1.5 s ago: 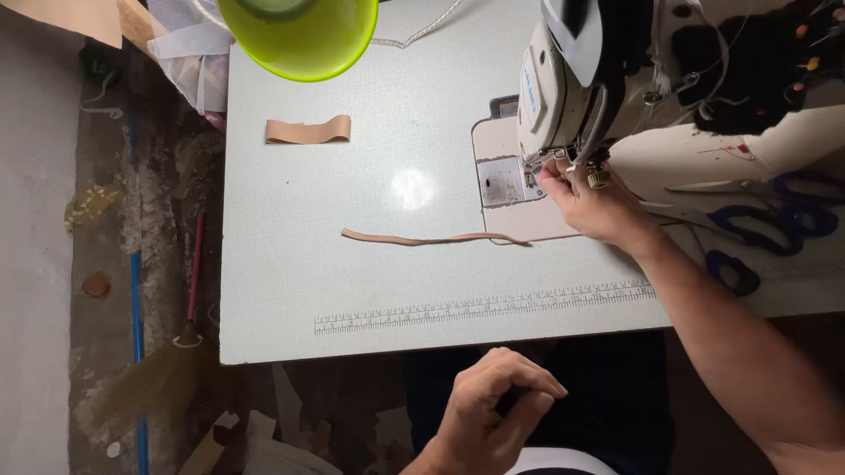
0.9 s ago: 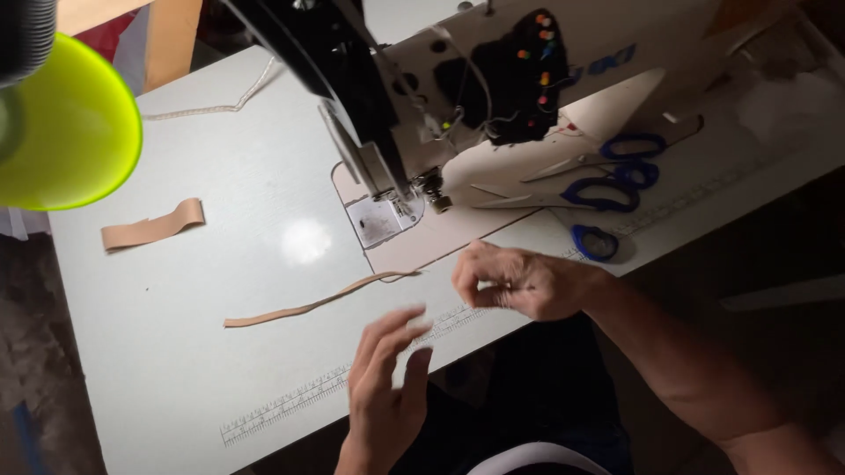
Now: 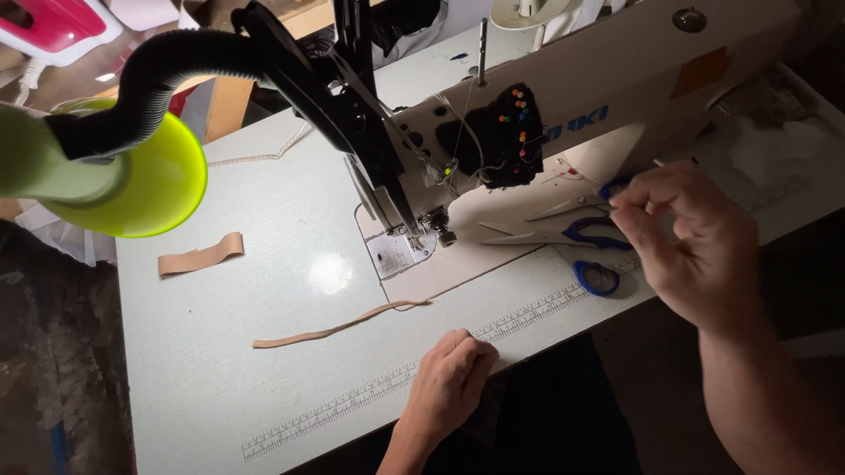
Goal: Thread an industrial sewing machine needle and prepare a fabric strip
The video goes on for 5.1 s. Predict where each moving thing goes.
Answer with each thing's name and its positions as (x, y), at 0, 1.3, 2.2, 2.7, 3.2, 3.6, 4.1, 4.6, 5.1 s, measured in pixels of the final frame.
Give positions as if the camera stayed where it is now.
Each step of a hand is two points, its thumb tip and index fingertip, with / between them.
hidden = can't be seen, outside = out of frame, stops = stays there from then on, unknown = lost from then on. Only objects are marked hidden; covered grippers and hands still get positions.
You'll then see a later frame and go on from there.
hand sewing needle: hidden (545, 136) (562, 126) hidden hidden hidden hidden (410, 360) (387, 345)
left hand: (489, 353)/(485, 360) (489, 353)/(482, 358) (486, 352)/(480, 359) (487, 351)/(482, 357) (472, 348)/(469, 328) (496, 382)/(484, 346) (474, 378)/(469, 376) (393, 362)/(400, 375) (365, 338)/(370, 340)
right hand: (622, 209)/(625, 212) (557, 129)/(557, 135) (585, 109)/(580, 122) (590, 98)/(587, 111) (622, 169)/(615, 170) (572, 324)/(560, 318) (497, 369)/(492, 356) (501, 309)/(493, 318) (497, 317)/(486, 295)

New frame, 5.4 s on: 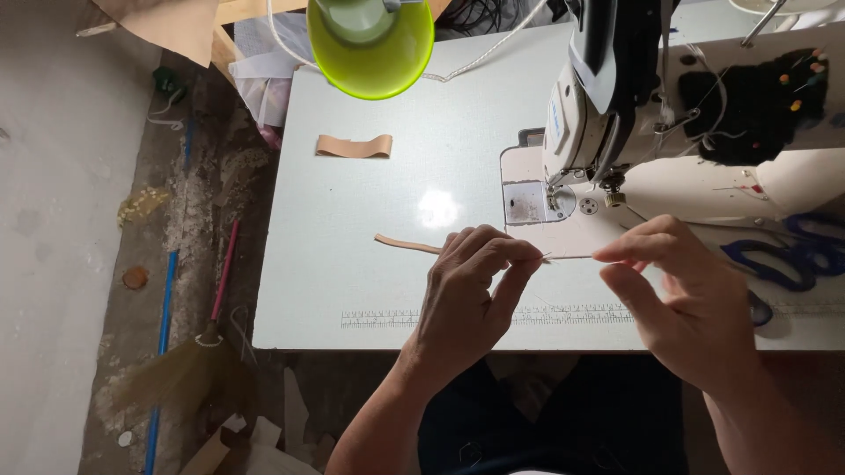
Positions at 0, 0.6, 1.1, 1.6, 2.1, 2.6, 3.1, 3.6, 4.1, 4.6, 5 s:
large blue-handled scissors: (733, 261) (733, 261) (733, 261) (733, 261) (733, 261) (715, 278) (676, 305) (725, 284) (721, 279) stops
long thin tan fabric strip: (425, 248) (425, 248) (426, 213) stops
hand sewing needle: (547, 259) (503, 258) hidden hidden hidden hidden hidden hidden hidden (432, 191) (423, 149)
white sewing thread: (568, 259) (529, 270) (566, 301) (613, 340) (661, 291) (641, 227) (621, 255) hidden hidden hidden (416, 147)
left hand: (532, 259)/(537, 262) (498, 260)/(502, 259) (441, 217)/(444, 221) (594, 344)/(598, 345) (599, 328)/(611, 339) (584, 251)/(571, 266) (580, 245)/(559, 262) (538, 248)/(542, 252) (518, 266)/(523, 264) (441, 196)/(443, 191) (428, 154)/(429, 148)
right hand: (608, 270)/(605, 257) (549, 311)/(561, 283) (610, 336)/(616, 346) (624, 378)/(630, 401) (685, 320)/(682, 304) (730, 314)/(741, 284) (720, 351)/(710, 304) (751, 322)/(754, 280) (541, 293)/(533, 248) (476, 214)/(475, 214) (446, 157)/(447, 158)

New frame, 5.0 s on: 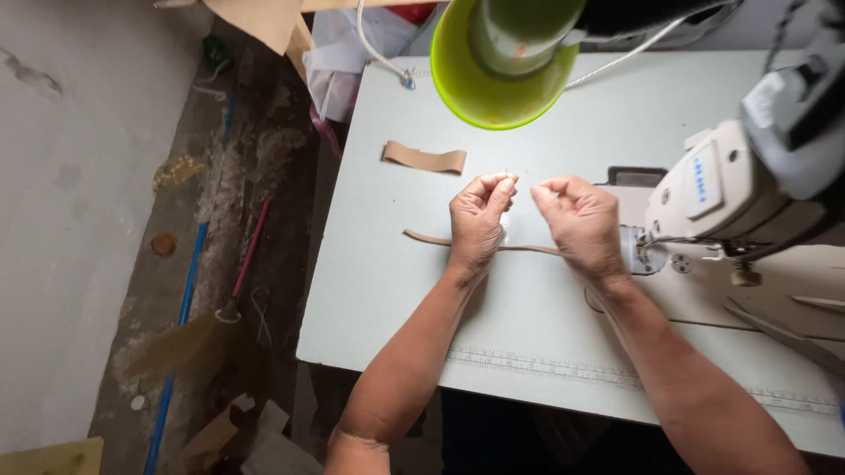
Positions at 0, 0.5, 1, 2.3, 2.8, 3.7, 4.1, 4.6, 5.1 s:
hand sewing needle: (507, 173) (520, 182) (529, 192) (542, 203) stops
white sewing thread: (529, 186) (527, 188) (535, 191) (545, 199) stops
left hand: (513, 180)/(513, 173) (525, 187)/(526, 183) (533, 198)/(534, 192) (544, 209)/(545, 198) stops
right hand: (536, 188)/(536, 189) (533, 194)/(532, 192) (545, 194)/(545, 189) (549, 197)/(554, 204) stops

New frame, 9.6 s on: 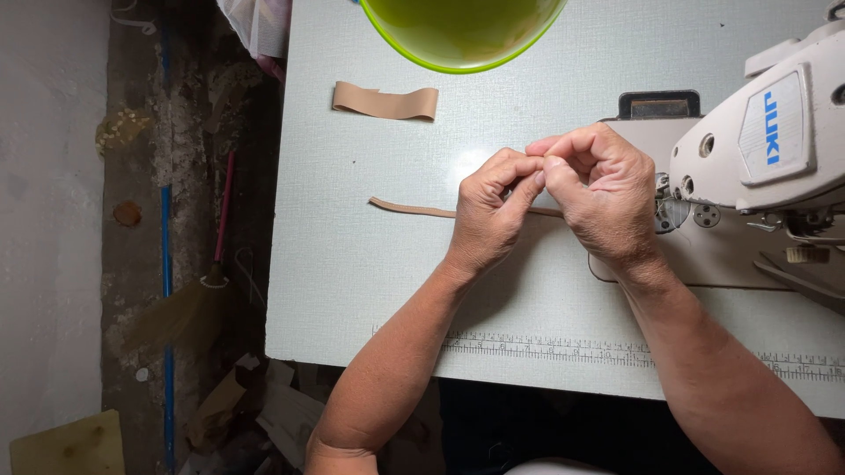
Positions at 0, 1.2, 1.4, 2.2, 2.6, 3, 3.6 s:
hand sewing needle: (541, 166) (677, 366) (660, 342) (597, 256) (595, 222) (593, 177) hidden
white sewing thread: (545, 160) (672, 357) outside (627, 376) (629, 473) (711, 390) (504, 463)
left hand: (547, 172)/(554, 162) (674, 367)/(666, 375) outside (608, 256)/(600, 293) (610, 472)/outside (599, 183)/(590, 220) (329, 411)/(330, 447)
right hand: (549, 158)/(547, 162) (675, 360)/(676, 379) outside (625, 445)/(610, 421) outside outside outside

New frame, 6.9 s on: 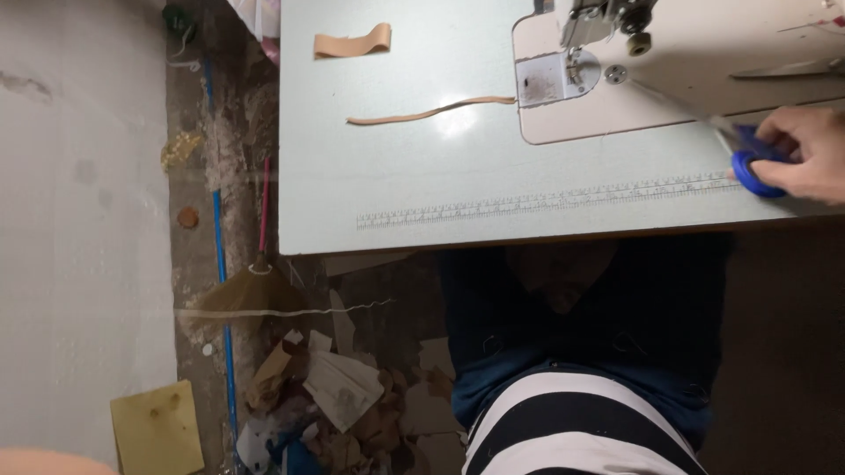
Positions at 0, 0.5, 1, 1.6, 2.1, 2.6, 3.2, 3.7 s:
large blue-handled scissors: (729, 135) (830, 189) stops
white sewing thread: hidden (389, 258) (545, 272) (398, 6) (444, 53) (369, 186) (425, 280) (577, 192)
right hand: (733, 187)/(748, 169) (365, 321)/(346, 191) (427, 123)/(447, 53) (406, 79)/(442, 134) (559, 109)/(582, 157) (742, 105)/(720, 145) (688, 111)/(686, 139) (587, 161)/(579, 148)

